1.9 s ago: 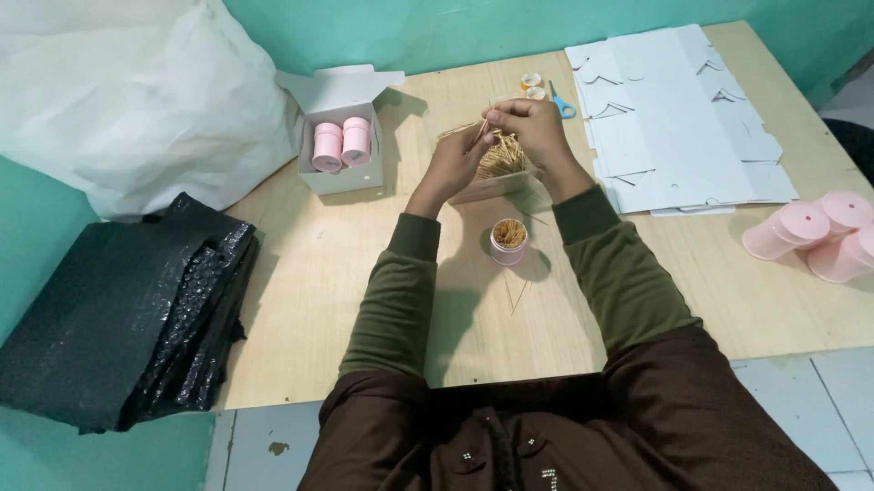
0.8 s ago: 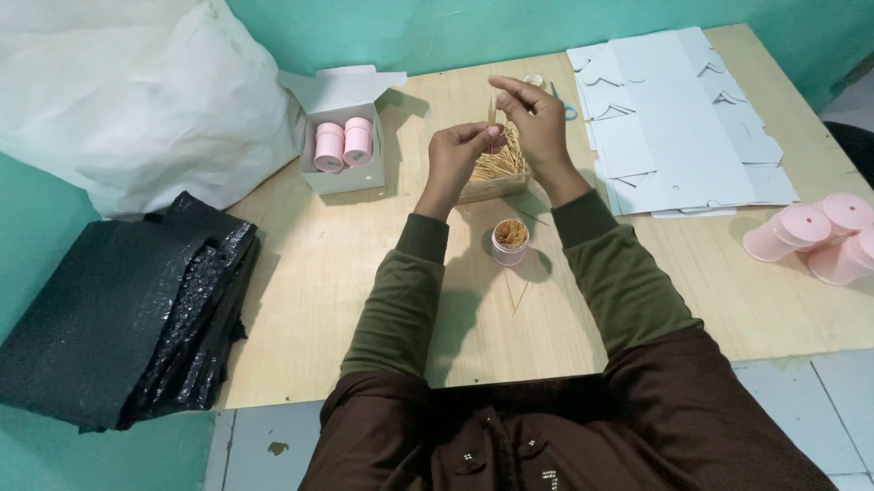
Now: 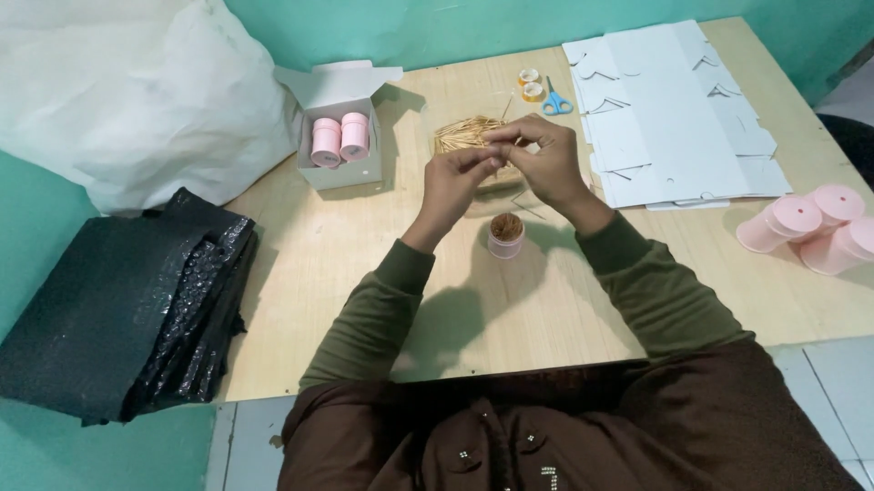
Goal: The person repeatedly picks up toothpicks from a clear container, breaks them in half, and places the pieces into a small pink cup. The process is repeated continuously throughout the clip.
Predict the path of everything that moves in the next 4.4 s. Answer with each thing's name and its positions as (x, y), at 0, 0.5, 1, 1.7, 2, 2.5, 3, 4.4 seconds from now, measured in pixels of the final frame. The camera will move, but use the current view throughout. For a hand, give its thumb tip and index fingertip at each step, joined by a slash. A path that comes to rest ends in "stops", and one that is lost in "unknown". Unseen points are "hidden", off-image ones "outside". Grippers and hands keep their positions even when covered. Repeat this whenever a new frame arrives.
small bunch of wooden toothpicks: (494, 153) (505, 215) (505, 224) hidden hidden hidden hidden hidden
small bunch of wooden toothpicks: hidden hidden hidden hidden hidden hidden (476, 150) (471, 126)
left hand: (502, 161)/(501, 149) (510, 223)/(512, 211) (506, 227)/(510, 197) (493, 231)/(464, 180) (497, 232)/(465, 178) (470, 226)/(444, 159) (473, 168)/(467, 156) (483, 125)/(451, 98)
right hand: (483, 147)/(485, 132) (505, 215)/(507, 205) (503, 223)/(502, 222) (488, 234)/(477, 208) (479, 236)/(471, 203) (498, 234)/(487, 197) (490, 155)/(483, 146) (477, 126)/(479, 123)

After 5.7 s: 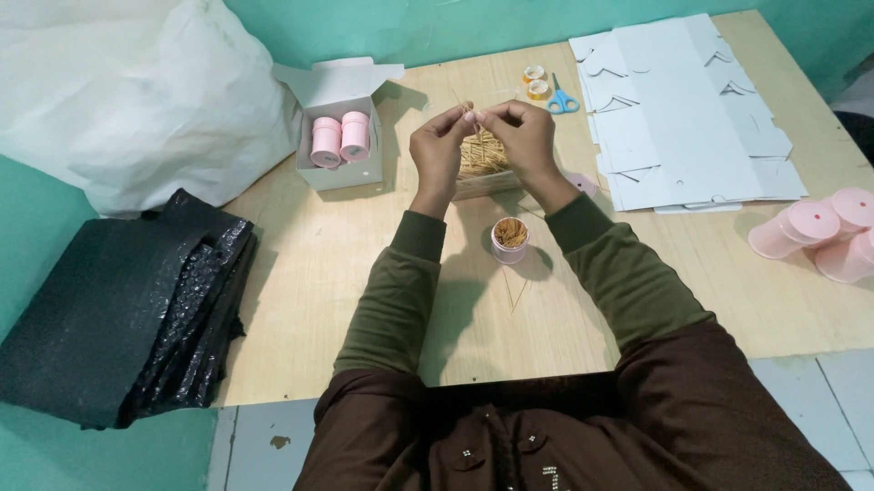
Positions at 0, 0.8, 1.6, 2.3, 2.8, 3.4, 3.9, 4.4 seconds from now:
small bunch of wooden toothpicks: (475, 121) (468, 118) (497, 129) (508, 234) (510, 238) hidden hidden hidden
left hand: (474, 113)/(466, 103) (467, 109)/(477, 105) (496, 138)/(512, 148) (507, 238)/(511, 216) (523, 260)/(512, 212) (502, 212)/(480, 156) (478, 163)/(479, 156) (476, 164)/(480, 151)
right hand: (474, 114)/(478, 113) (474, 137)/(477, 108) (497, 117)/(496, 107) (510, 231)/(512, 220) (511, 227)/(513, 218) (528, 178)/(530, 174) (488, 157)/(487, 147) (489, 158)/(492, 159)

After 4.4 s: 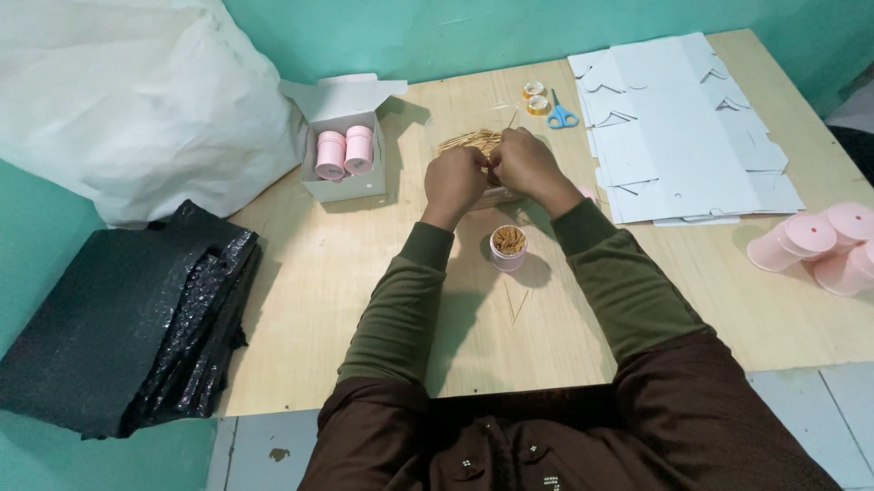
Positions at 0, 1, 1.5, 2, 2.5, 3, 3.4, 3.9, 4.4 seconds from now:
small bunch of wooden toothpicks: (488, 162) (496, 142) (492, 135) (512, 218) (517, 243) (514, 246) hidden hidden hidden
left hand: (481, 177)/(485, 165) (501, 156)/(497, 146) (506, 144)/(497, 134) (516, 226)/(510, 217) (520, 245)/(517, 219) (503, 223)/(516, 210) (478, 168)/(480, 158) (482, 176)/(468, 181) (474, 173)/(476, 159)
right hand: (493, 172)/(497, 173) (492, 127)/(491, 120) (486, 124)/(488, 110) (507, 206)/(509, 201) (517, 241)/(520, 234) (517, 240)/(520, 230) (507, 179)/(515, 166) (485, 181)/(485, 176) (488, 169)/(490, 166)

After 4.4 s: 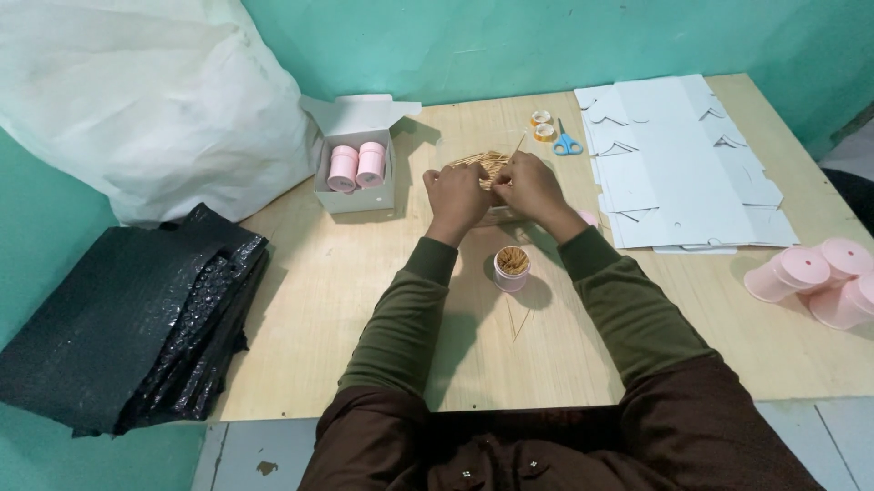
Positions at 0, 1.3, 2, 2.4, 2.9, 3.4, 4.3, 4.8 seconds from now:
small bunch of wooden toothpicks: (490, 179) (509, 146) (515, 222) (533, 250) (526, 264) (525, 266) hidden hidden
left hand: (483, 192)/(485, 180) (514, 156)/(509, 147) (522, 230)/(519, 219) (535, 254)/(533, 246) (529, 264)/(529, 257) (521, 257)/(531, 251) (492, 167)/(495, 157) (486, 194)/(482, 188)
right hand: (497, 190)/(499, 187) (504, 143)/(508, 139) (515, 220)/(522, 171) (531, 240)/(525, 232) (523, 258)/(525, 252) (524, 270)/(528, 267) (518, 164)/(514, 159) (506, 199)/(513, 188)

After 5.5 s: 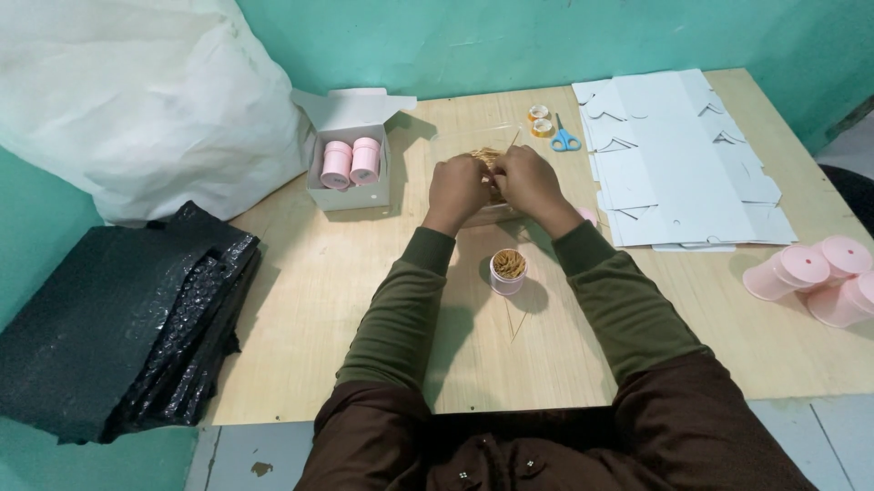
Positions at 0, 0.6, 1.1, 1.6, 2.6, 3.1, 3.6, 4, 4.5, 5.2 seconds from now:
small bunch of wooden toothpicks: (490, 172) (498, 150) (504, 144) (507, 148) (517, 242) (519, 269) (515, 270) hidden hidden hidden
left hand: (487, 186)/(485, 177) (509, 169)/(506, 149) (510, 153)/(505, 144) (510, 155)/(508, 147) (527, 249)/(525, 235) (522, 274)/(519, 266) (508, 257)/(522, 253) (542, 290)/(556, 277) (488, 199)/(487, 196) (477, 198)/(481, 184)
right hand: (496, 181)/(498, 179) (495, 150)/(497, 147) (497, 137)/(503, 136) (503, 133)/(502, 125) (514, 237)/(517, 225) (518, 268)/(517, 264) (521, 270)/(520, 272) (528, 250)/(527, 241) (498, 194)/(493, 181) (495, 208)/(505, 198)

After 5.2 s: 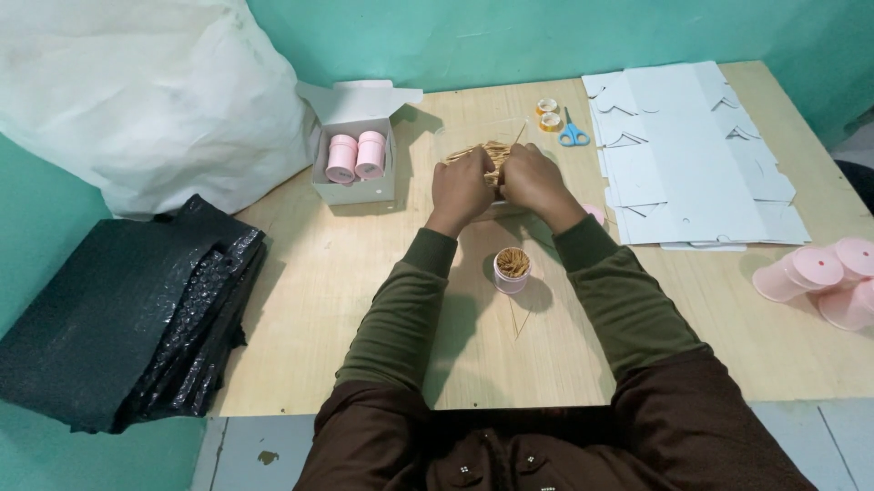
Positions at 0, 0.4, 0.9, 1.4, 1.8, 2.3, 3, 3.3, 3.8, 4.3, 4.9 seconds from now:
small bunch of wooden toothpicks: hidden (495, 167) (499, 168) (493, 179) (496, 188) (486, 184) (504, 195) (502, 190) (484, 186) (502, 244) (517, 272)
left hand: (483, 184)/(487, 170) (492, 185)/(473, 124) (501, 185)/(501, 173) (497, 186)/(491, 173) (499, 191)/(497, 189) (487, 182)/(484, 180) (510, 196)/(502, 187) (505, 194)/(500, 189) (489, 188)/(491, 187) (512, 245)/(512, 244) (523, 275)/(522, 270)
right hand: (502, 194)/(511, 184) (500, 166)/(503, 166) (500, 159)/(501, 157) (510, 188)/(506, 188) (508, 219)/(516, 218) (514, 207)/(516, 206) (507, 200)/(510, 199) (505, 202)/(508, 200) (509, 187)/(515, 173) (507, 269)/(516, 235) (519, 293)/(520, 244)

